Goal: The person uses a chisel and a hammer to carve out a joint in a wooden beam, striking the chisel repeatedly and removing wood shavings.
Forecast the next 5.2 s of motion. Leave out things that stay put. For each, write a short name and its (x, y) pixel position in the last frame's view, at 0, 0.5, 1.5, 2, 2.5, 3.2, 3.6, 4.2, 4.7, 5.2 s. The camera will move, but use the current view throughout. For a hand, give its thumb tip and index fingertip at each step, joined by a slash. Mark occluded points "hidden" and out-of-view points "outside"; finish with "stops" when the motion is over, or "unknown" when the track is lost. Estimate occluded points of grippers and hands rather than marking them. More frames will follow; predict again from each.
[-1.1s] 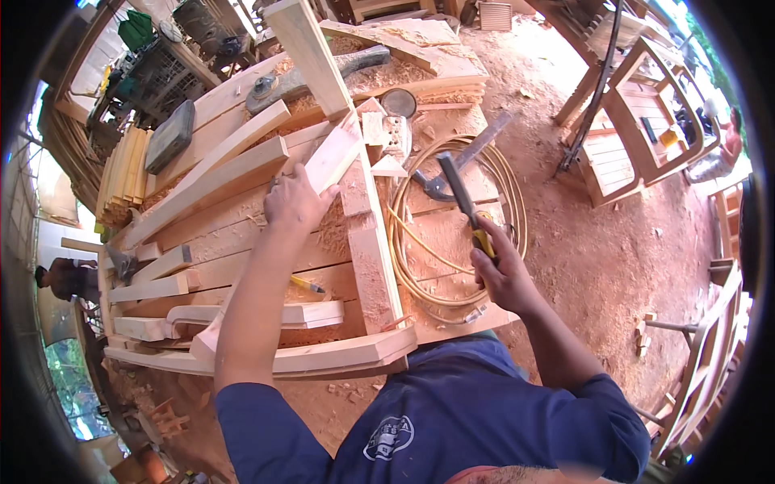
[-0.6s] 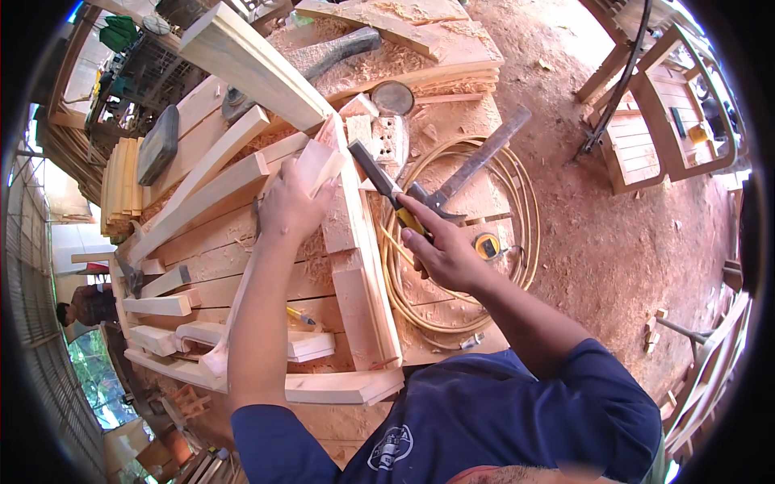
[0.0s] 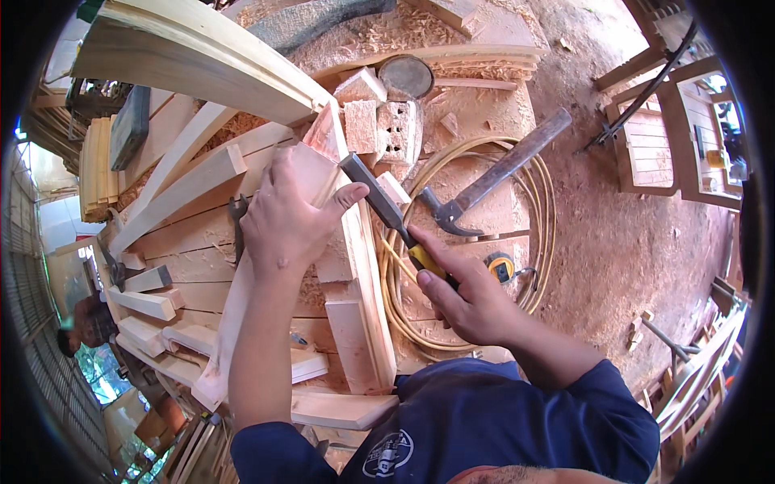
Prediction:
chisel with yellow and black handle: (406, 234) (405, 230) (403, 228) (389, 211) (401, 218) (395, 209) (377, 188) (394, 212) (378, 192) (381, 185)
left hand: (364, 190)/(285, 151) (365, 189)/(287, 157) (360, 180)/(285, 153) (363, 184)/(289, 157) (409, 228)/(392, 168) (461, 256)/(418, 227) (451, 236)/(409, 211) (457, 254)/(410, 225) (456, 246)/(409, 219) (460, 239)/(412, 217)
right hand: (422, 277)/(412, 231) (423, 274)/(412, 222) (415, 265)/(406, 229) (406, 251)/(400, 210) (415, 254)/(401, 217) (430, 276)/(421, 266) (419, 254)/(406, 247) (422, 271)/(415, 265) (417, 265)/(412, 260) (425, 272)/(419, 265)

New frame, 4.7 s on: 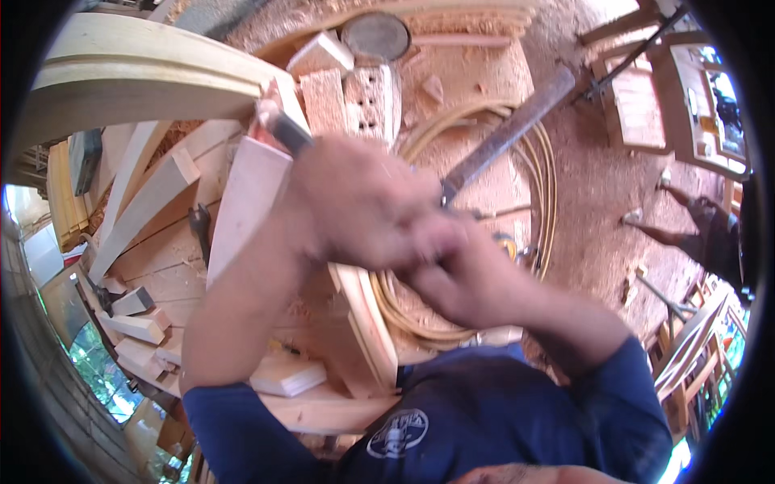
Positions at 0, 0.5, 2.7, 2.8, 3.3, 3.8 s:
chisel with yellow and black handle: (354, 191) (357, 180) (375, 190) (366, 179) (374, 175) (431, 127)
left hand: (459, 253)/(396, 221) (463, 244)/(400, 217) (475, 253)/(436, 195) (481, 274)/(448, 206) (477, 281)/(454, 216) (470, 255)/(442, 189)
right hand: (411, 278)/(405, 271) (423, 285)/(413, 277) (421, 243)/(418, 244) (418, 246)/(406, 231) (405, 242)/(397, 218) (429, 194)/(426, 126)

